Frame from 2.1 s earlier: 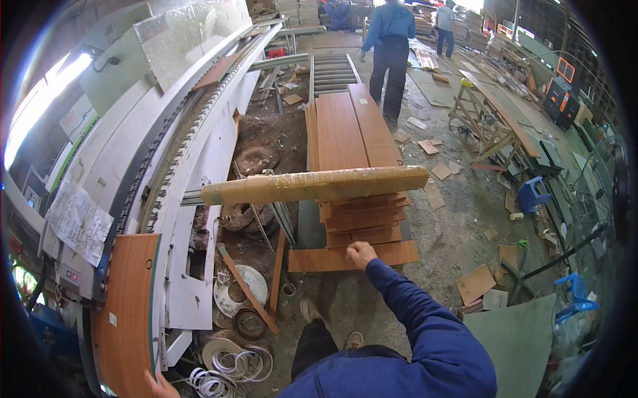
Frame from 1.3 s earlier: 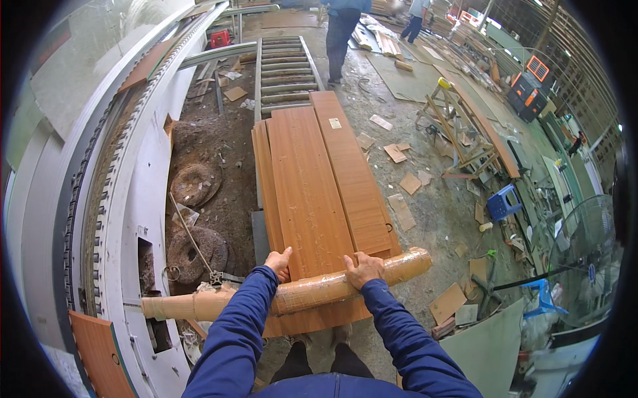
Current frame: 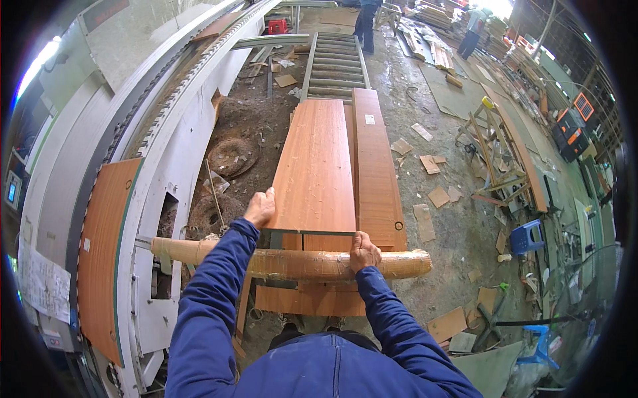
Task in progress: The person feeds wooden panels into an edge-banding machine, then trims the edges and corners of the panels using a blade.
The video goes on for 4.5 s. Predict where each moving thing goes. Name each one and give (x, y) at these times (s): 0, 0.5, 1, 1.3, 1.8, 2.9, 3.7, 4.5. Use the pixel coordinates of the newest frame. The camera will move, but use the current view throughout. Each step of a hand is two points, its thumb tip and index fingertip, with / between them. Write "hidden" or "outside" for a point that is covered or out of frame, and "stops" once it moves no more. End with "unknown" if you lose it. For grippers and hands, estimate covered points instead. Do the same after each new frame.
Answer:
wide wood-grain panel: (316, 164) (318, 193) (333, 220) (338, 215) (347, 210) (340, 209) (264, 194) outside
left hand: (270, 189)/(270, 204) (282, 232)/(287, 247) (300, 271)/(304, 283) (296, 284)/(299, 290) (299, 290)/(298, 297) (305, 219)/(309, 227) (259, 279)/(266, 279) outside
right hand: (355, 233)/(358, 234) (407, 167)/(407, 156) (367, 268)/(370, 270) (364, 288)/(368, 290) (361, 299)/(365, 297) (365, 298)/(368, 293) (388, 241)/(388, 248) (109, 335)/(117, 322)

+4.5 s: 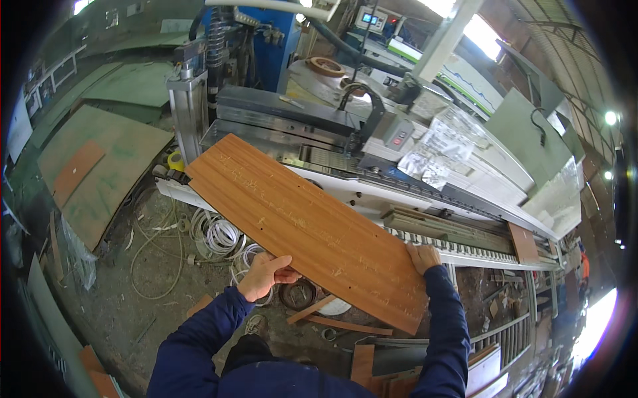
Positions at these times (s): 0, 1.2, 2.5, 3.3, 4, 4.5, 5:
wide wood-grain panel: (311, 231) (272, 181) (321, 228) (310, 220) (300, 211) (282, 203) (274, 198)
small metal blade: (291, 101) (281, 94) (414, 285) (389, 270) (324, 235) (294, 219) (266, 199)
left hand: (290, 257)/(297, 258) (227, 227)/(233, 199) (217, 198)/(241, 182) (224, 205)/(244, 184) (226, 202)/(246, 186) (220, 173)/(238, 156) (225, 153)/(239, 145)
right hand: (409, 245)/(415, 255) (295, 124)/(296, 124) (415, 302)/(418, 291) (394, 292)/(396, 283) (337, 269)/(343, 260) (313, 259)/(320, 251) (285, 245)/(293, 237)

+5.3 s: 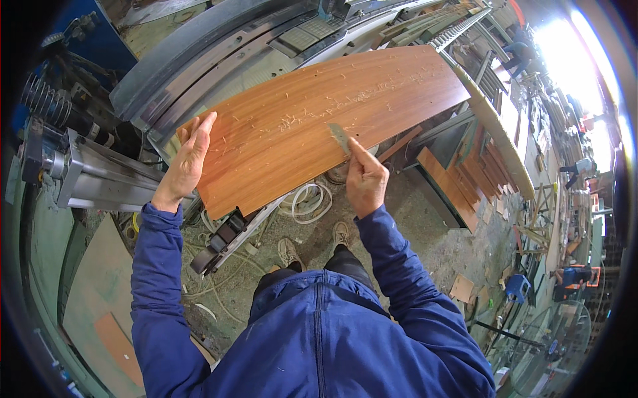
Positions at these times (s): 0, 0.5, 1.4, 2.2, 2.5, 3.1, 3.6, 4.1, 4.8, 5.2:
wide wood-grain panel: (317, 119) (312, 122) (342, 111) (452, 145) (433, 179) (406, 153) (418, 107) (486, 38) stops
small metal blade: (340, 137) (238, 198) (364, 113) (477, 160) (457, 173) (450, 150) (463, 115) (306, 47) (195, 28) hidden
left hand: (203, 134)/(211, 114) (196, 130)/(210, 113) (248, 114)/(226, 108) (430, 224)/(425, 228) (439, 231)/(432, 219) (411, 186)/(410, 179) (434, 147)/(429, 150) (310, 143)/(287, 148) (297, 147)/(274, 152) (311, 134)/(292, 122)
right hand: (356, 153)/(352, 139) (266, 217)/(251, 195) (362, 131)/(356, 127) (479, 160)/(475, 161) (459, 166)/(454, 169) (454, 152)/(452, 154) (464, 120)/(463, 121) (320, 45)/(319, 46) (276, 83)/(257, 69) (462, 183)/(460, 181)

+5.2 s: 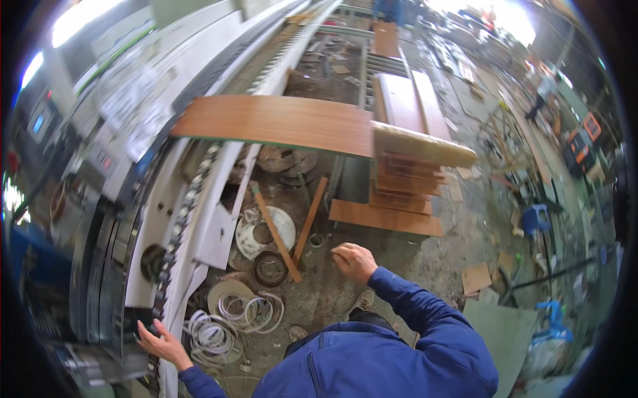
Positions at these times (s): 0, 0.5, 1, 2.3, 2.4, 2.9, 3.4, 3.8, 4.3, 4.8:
narrow wood-grain panel: (431, 104) (431, 104) (431, 104) (438, 121) (444, 135) (439, 190) (279, 247) (162, 353) (148, 353) (147, 326)
left hand: (157, 320)/(142, 319) (411, 200)/(402, 188) (424, 123)/(422, 132) (433, 144)/(429, 154) (444, 163)/(440, 174) (456, 249)/(452, 258) (293, 282)/(317, 256) (117, 357)/(120, 363) (111, 367)/(114, 371) (131, 332)/(130, 320)
right hand: (334, 259)/(333, 256) (417, 260)/(415, 260) (454, 146)/(453, 147) (449, 152)/(445, 161) (457, 173)/(452, 180) (464, 224)/(460, 237) (424, 243)/(433, 227) (215, 330)/(194, 328) (190, 267)/(187, 234) (243, 209)/(244, 222)

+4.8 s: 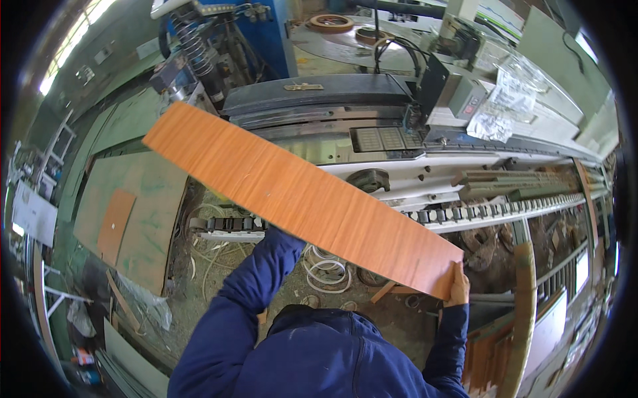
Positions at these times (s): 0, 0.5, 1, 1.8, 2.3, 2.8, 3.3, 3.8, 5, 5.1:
narrow wood-grain panel: (304, 199) (327, 211) (325, 220) (373, 219) (370, 227) (376, 235) stops
small metal blade: (303, 88) (303, 88) (303, 88) (420, 202) (462, 257) (440, 260) (442, 262) (443, 257) (442, 238) (441, 240)
left hand: (294, 189)/(310, 186) (278, 215)/(311, 211) (298, 111)/(293, 93) (384, 262)/(384, 256) (435, 213)/(417, 209) (433, 214)/(411, 211) (431, 214)/(413, 212) (430, 212)/(414, 211) (382, 263)/(414, 232) (381, 261)/(413, 232)
right hand: (461, 262)/(449, 266) (476, 254)/(462, 259) (472, 259)/(462, 261) (397, 284)/(406, 256) (477, 268)/(478, 257) (463, 258)/(466, 238) (462, 260)/(465, 243) (462, 256)/(464, 243) (467, 242)/(464, 246) (466, 243)/(464, 246)

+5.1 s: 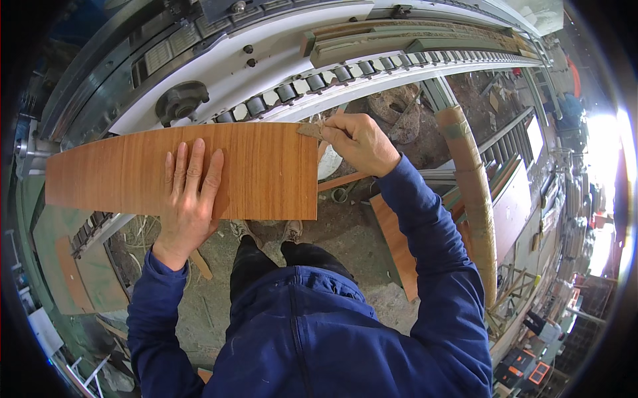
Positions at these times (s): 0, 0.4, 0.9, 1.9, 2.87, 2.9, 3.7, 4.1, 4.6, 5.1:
narrow wood-grain panel: (184, 172) (185, 172) (183, 169) (183, 168) (179, 171) (178, 171) (188, 160) (192, 161) (195, 161) (197, 158)
small metal blade: (313, 130) (312, 138) (311, 173) (316, 139) (319, 148) (319, 148) (340, 154) (322, 118) (322, 116) (322, 112)
left hand: (210, 200)/(217, 151) (210, 198)/(219, 152) (204, 197)/(218, 149) (206, 196)/(217, 148) (207, 195)/(218, 150) (208, 195)/(218, 150) (266, 112)/(233, 109) (273, 116)/(229, 114) (273, 119)/(229, 116) (271, 117)/(223, 112)
right hand: (326, 132)/(328, 137) (328, 140)/(327, 143) (327, 168)/(326, 170) (326, 141)/(328, 141) (331, 153)/(330, 151) (331, 154)/(329, 151) (348, 154)/(348, 161) (330, 117)/(330, 121) (330, 115)/(328, 116) (329, 111)/(328, 111)

